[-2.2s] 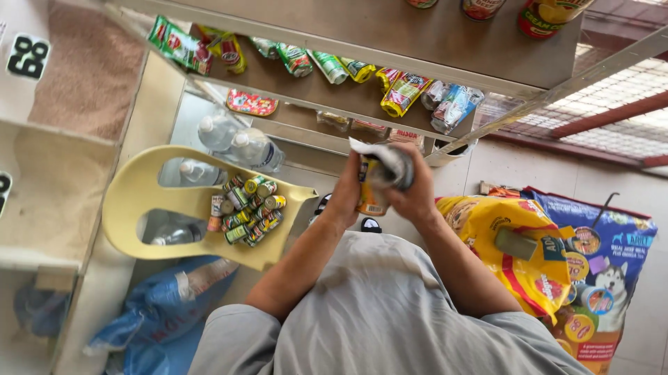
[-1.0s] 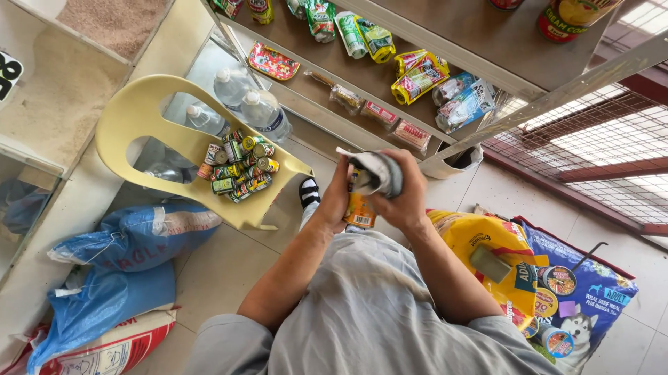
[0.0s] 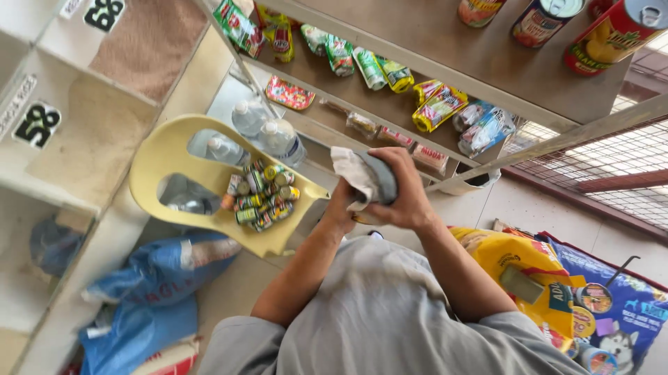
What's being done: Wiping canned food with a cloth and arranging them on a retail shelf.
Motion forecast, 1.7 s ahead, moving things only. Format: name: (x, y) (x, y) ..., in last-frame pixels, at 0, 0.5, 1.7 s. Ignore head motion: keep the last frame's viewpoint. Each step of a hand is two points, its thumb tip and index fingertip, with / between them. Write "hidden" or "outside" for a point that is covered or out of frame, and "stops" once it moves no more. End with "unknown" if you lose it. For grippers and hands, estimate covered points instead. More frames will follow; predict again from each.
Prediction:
grey and white cloth: (364, 178) (370, 140) (383, 138)
left hand: (347, 166)/(381, 180) (363, 127)/(382, 141) (364, 137)/(367, 128)
right hand: (361, 205)/(377, 151) (349, 167)/(383, 120) (357, 150)/(380, 133)

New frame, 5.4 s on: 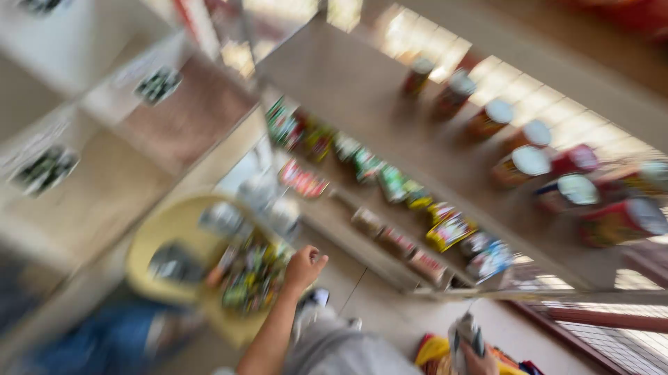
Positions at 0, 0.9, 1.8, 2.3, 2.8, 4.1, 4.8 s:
grey and white cloth: (467, 335) (394, 314) (393, 354) (384, 353) (398, 361) (382, 369) (420, 305)
green Mega can with yellow lid: hidden (241, 235) (241, 235) (241, 235) (241, 235) (257, 263) (371, 327)
dark green sardines can: hidden (221, 254) (227, 237) (236, 243) (236, 237) hidden hidden
left hand: (324, 257)/(316, 254) (246, 278)/(231, 282) (237, 235)/(221, 242) (223, 239)/(239, 245) (249, 236)/(224, 238) (235, 241)/(255, 245) (391, 295)/(399, 305)
right hand: (463, 342)/(469, 346) (391, 317)/(398, 313) (390, 355)/(399, 361) (381, 353)/(388, 357) (395, 361)/(403, 364) (380, 369)/(384, 372) (399, 307)/(429, 293)

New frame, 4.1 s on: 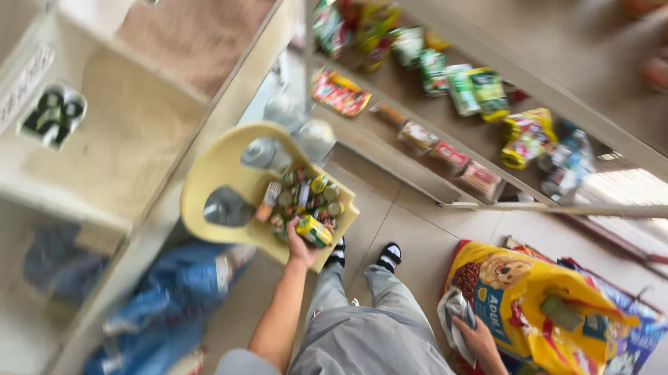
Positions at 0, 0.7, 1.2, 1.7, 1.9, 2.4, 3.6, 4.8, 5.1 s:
grey and white cloth: (456, 318) (542, 287) (651, 283) outside outside outside (618, 249) (661, 265) outside
green Mega can with yellow lid: (314, 231) (459, 294) (543, 284) (581, 280) (584, 279) (591, 277) (510, 256) (531, 274) (537, 278)
left hand: (295, 218)/(314, 218) (498, 274)/(499, 277) (608, 263)/(601, 301) (663, 265)/(645, 278) outside outside (580, 252)/(595, 231) (620, 241)/(602, 237) (623, 258)/(639, 270)
right hand: (455, 319)/(457, 319) (518, 291)/(553, 274) (618, 293)/(667, 277) outside outside outside (569, 249)/(648, 236) (609, 305)/outside (645, 310)/outside

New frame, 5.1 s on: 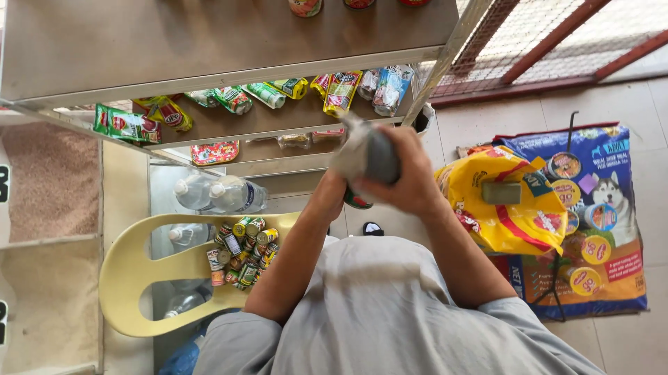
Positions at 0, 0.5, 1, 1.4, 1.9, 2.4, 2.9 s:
grey and white cloth: (365, 154) (364, 178) (378, 188) (393, 179) (410, 190) (398, 187) (410, 198)
green Mega can with yellow lid: (358, 196) (369, 201) (380, 207) (389, 211) (390, 197) (381, 193) (381, 169)
left hand: (348, 151)/(372, 148) (359, 162)/(383, 154) (372, 170)/(375, 154) (383, 172)/(372, 150) (408, 209)/(396, 182) (403, 199)/(389, 168) (406, 191)/(393, 159)
right hand: (352, 185)/(369, 131) (365, 214)/(371, 153) (384, 224)/(384, 165) (390, 198)/(403, 154) (411, 208)/(406, 175) (407, 204)/(398, 176) (421, 216)/(407, 185)

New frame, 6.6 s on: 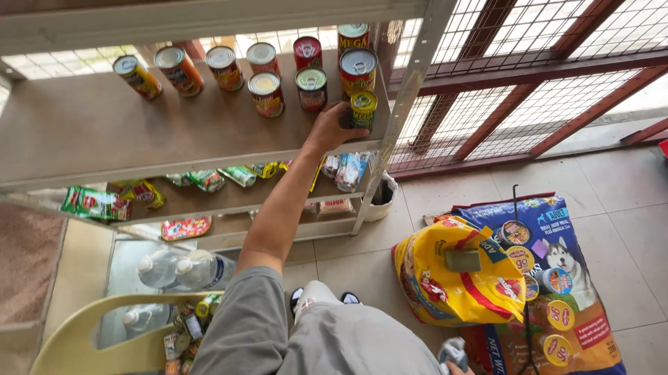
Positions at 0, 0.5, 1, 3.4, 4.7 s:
grey and white cloth: hidden (413, 314) (344, 272) (322, 293) (327, 228)
dark green sardines can: hidden hidden hidden (190, 332) (317, 257)
left hand: (370, 134)/(356, 108) (260, 201)/(256, 198) outside (178, 311)/(205, 323) (308, 246)/(319, 237)

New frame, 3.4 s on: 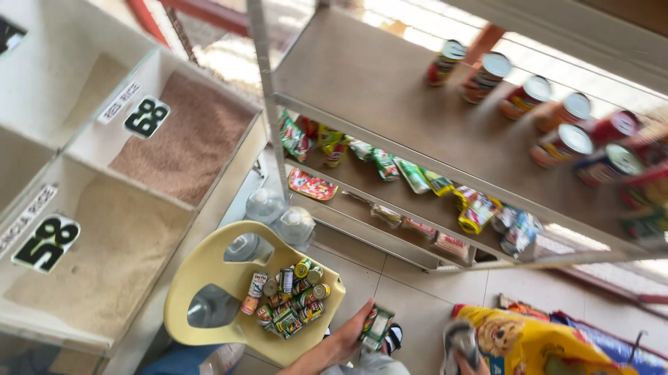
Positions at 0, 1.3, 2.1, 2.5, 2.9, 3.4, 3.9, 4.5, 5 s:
grey and white cloth: (460, 346) (656, 350) (613, 339) (561, 310) (554, 319) (541, 312) (579, 318) (629, 329) (665, 335)
dark green sardines can: (376, 326) (549, 339) (563, 363) (501, 330) (494, 335) (475, 318) (520, 320) (575, 344) (590, 358)
left hand: (371, 299)/(391, 325) (551, 326)/(554, 319) (576, 328)/(560, 321) (510, 292)/(499, 300) (500, 299)/(511, 328) (486, 280)/(496, 305) (523, 273)/(545, 284) (580, 306)/(593, 310) (587, 325)/(597, 323)
right hand: (456, 351)/(460, 340) outside/(654, 328) (587, 352)/(628, 329) (542, 324)/(581, 300) (537, 327)/(573, 318) (519, 317)/(560, 298) (551, 330)/(605, 305) (615, 344)/(657, 318) (648, 354)/outside

